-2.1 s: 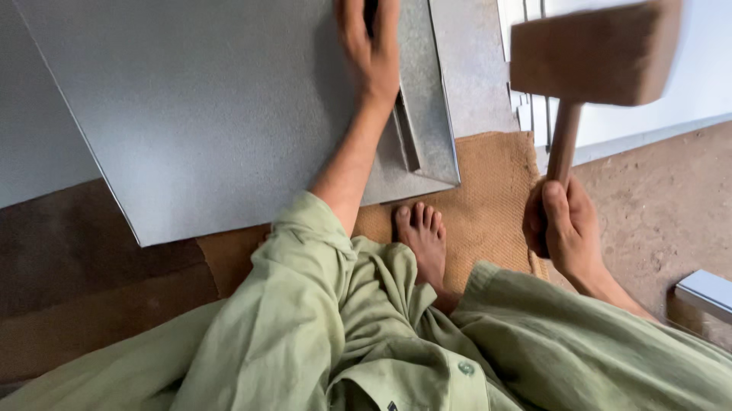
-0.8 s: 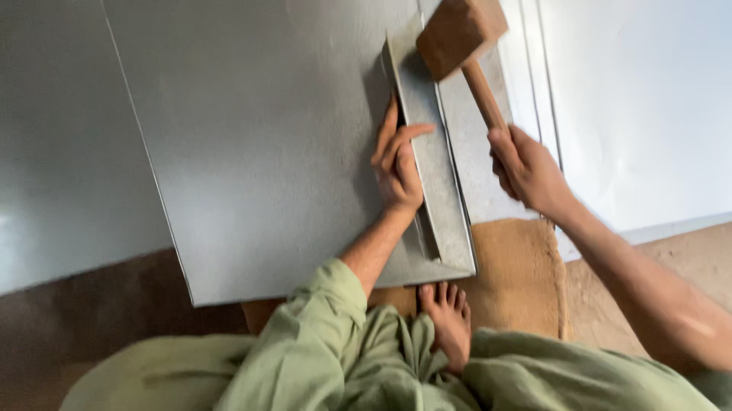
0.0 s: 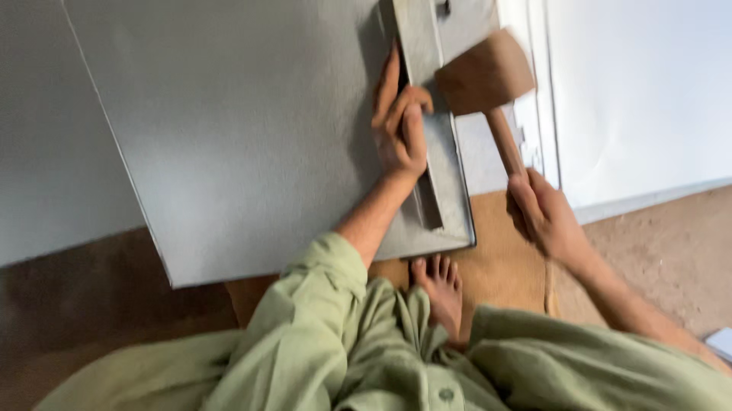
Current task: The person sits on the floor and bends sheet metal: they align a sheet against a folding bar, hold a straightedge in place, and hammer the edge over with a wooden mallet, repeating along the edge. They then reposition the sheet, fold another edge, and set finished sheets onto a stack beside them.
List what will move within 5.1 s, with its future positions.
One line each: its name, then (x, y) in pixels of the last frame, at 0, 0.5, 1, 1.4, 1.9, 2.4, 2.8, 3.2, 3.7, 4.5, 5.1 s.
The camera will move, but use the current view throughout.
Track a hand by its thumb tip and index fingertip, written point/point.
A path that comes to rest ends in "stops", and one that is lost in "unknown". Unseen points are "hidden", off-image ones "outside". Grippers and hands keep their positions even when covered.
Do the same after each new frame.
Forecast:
wooden mallet: (487, 91) (559, 160) (613, 199) (516, 187) (429, 12) (496, 63) (591, 122) outside (524, 66) outside outside
angled metal straightedge: (432, 112) (436, 119) (440, 121) (434, 119) (410, 120) outside outside outside outside outside outside
large galvanized metal sheet: (257, 103) (257, 103) (257, 103) (257, 103) (257, 103) outside outside stops
left hand: (408, 110)/(423, 114) (416, 106)/(429, 106) (411, 108)/(427, 110) (409, 98)/(395, 54) (409, 148)/(378, 106) outside outside outside outside outside outside
right hand: (518, 192)/(517, 214) (543, 231)/(532, 249) (570, 257)/(550, 277) (538, 254)/(534, 268) (474, 105)/(479, 130) (441, 161)/(467, 164) (532, 196)/(536, 207) outside (463, 73)/(468, 52) (489, 25)/(486, 27) (499, 65)/(483, 98)

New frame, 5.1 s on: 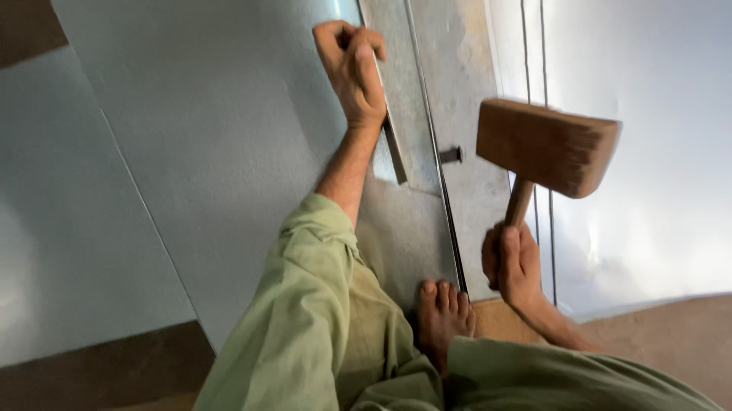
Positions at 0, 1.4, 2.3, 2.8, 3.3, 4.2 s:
wooden mallet: (538, 163) outside (490, 74) (504, 132) (486, 141) outside
angled metal straightedge: (398, 74) (397, 74) (397, 65) (400, 64) (388, 10) outside
left hand: (362, 45)/(382, 54) (351, 38)/(359, 1) (356, 27)/outside (359, 28)/(363, 18) unknown
right hand: (505, 226)/(491, 244) (478, 62)/(469, 88) (498, 167)/(486, 194) (512, 216)/(497, 239) (515, 212)/(507, 234) (474, 109)/(481, 113)

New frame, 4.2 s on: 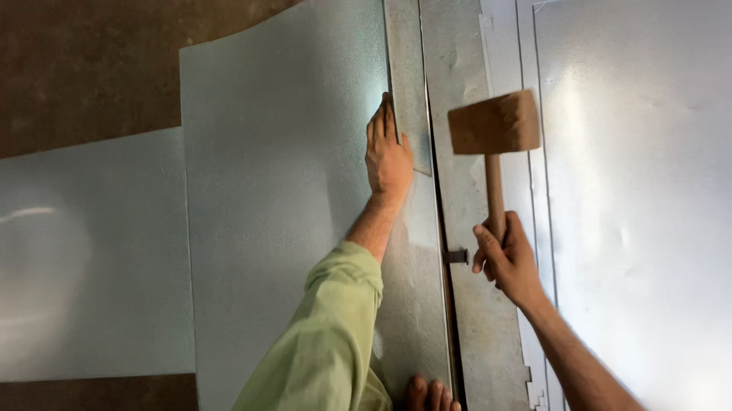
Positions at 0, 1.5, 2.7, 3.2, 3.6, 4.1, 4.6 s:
wooden mallet: (493, 139) (459, 11) (458, 20) (453, 51) (504, 63) (470, 47) (460, 68)
angled metal straightedge: (408, 78) (407, 83) (416, 83) (417, 87) (420, 94) (418, 89) (409, 87)
right hand: (479, 228)/(486, 232) (458, 29)/(456, 53) (473, 57)/(474, 81) (477, 120)/(478, 142) (491, 161)/(491, 182) (491, 130)/(491, 152) (473, 151)/(482, 172)

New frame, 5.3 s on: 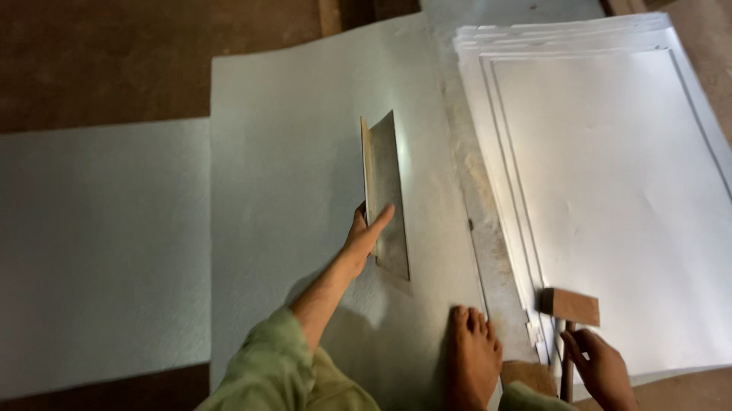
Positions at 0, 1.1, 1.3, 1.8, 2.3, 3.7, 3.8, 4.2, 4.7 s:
wooden mallet: (570, 314) (570, 315) (570, 315) (570, 315) (570, 315) (570, 315) (574, 321) (583, 311) (535, 330)
angled metal straightedge: (385, 192) (325, 186) (329, 189) (312, 179) (350, 186) (452, 237) (451, 242) (465, 252) (464, 254)
large galvanized metal sheet: (337, 194) (325, 197) (328, 194) (387, 149) (382, 175) (395, 214) stops
left hand: (390, 214)/(366, 203) (324, 210)/(303, 188) (327, 213)/(310, 193) (314, 211)/(294, 191) (353, 213)/(336, 190) (431, 202)/(419, 177) (435, 206)/(421, 183) (448, 224)/(456, 225) (444, 228)/(452, 216)
right hand: (561, 337)/(568, 342) (384, 371)/(380, 355) (378, 371)/(372, 355) (537, 214)/(542, 199) (507, 259)/(521, 243) (555, 351)/(582, 344) (559, 376)/(583, 374) (545, 382)/(550, 370) (534, 406)/(537, 372)

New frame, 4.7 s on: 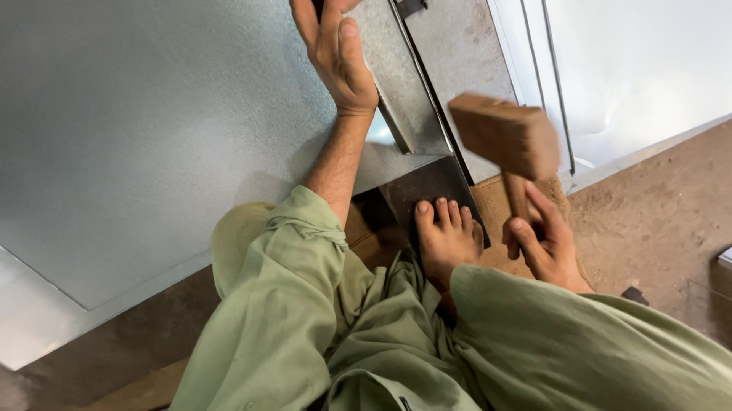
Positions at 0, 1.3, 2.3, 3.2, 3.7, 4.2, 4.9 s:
wooden mallet: (509, 154) outside (454, 52) (525, 188) outside outside outside
angled metal straightedge: (395, 63) (366, 42) (375, 44) (385, 62) (360, 15) outside outside
large galvanized metal sheet: (189, 103) (189, 103) (189, 103) (189, 103) (189, 103) (119, 75) (116, 77)
left hand: (346, 31)/outside (325, 36)/(358, 20) (331, 28)/(357, 24) (328, 36)/(348, 17) (357, 34)/outside outside outside
right hand: (515, 225)/(524, 184) (471, 73)/(481, 17) (502, 160)/(511, 116) (525, 234)/(523, 227) (479, 2)/outside (421, 90)/(449, 43) outside

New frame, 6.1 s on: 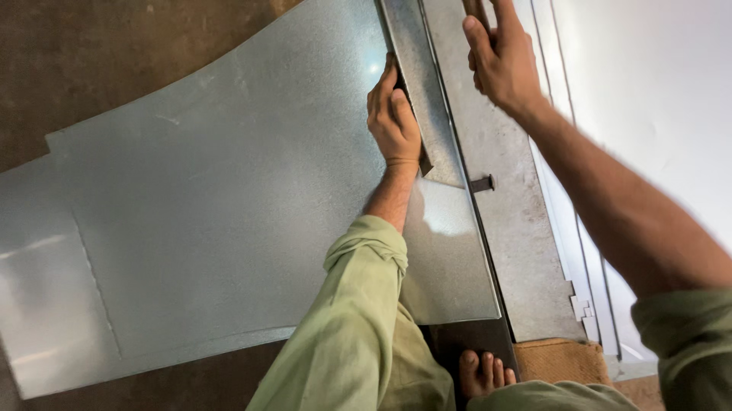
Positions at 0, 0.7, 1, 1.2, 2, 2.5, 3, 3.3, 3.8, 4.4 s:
wooden mallet: (475, 9) (489, 33) (450, 12) (484, 13) (533, 73) (521, 79) (460, 155) (537, 195) (523, 222) (523, 222)
angled metal straightedge: (426, 89) (427, 97) (422, 91) (422, 94) (429, 103) (433, 107) (405, 84) (385, 118) (290, 227) (238, 243)
large galvanized metal sheet: (269, 188) (269, 188) (269, 188) (269, 188) (269, 188) (269, 188) (269, 188) (269, 188) (236, 215) (87, 314)
left hand: (396, 93)/(394, 62) (397, 90)/(395, 61) (396, 85)/(391, 56) (396, 85)/(390, 58) (403, 88)/(396, 59) (402, 88)/(397, 61) (369, 71)/(361, 52) (378, 155)/(356, 117) (286, 246)/(253, 218) (241, 260)/(208, 235)
right hand: (469, 26)/(481, 4) (491, 83)/(498, 48) (492, 85)/(498, 47) (483, 63)/(493, 22) (521, 176)/(529, 137) (521, 175)/(531, 132) (504, 231)/(504, 199) (554, 256)/(567, 231) (433, 192)/(436, 145) (381, 226)/(378, 208)

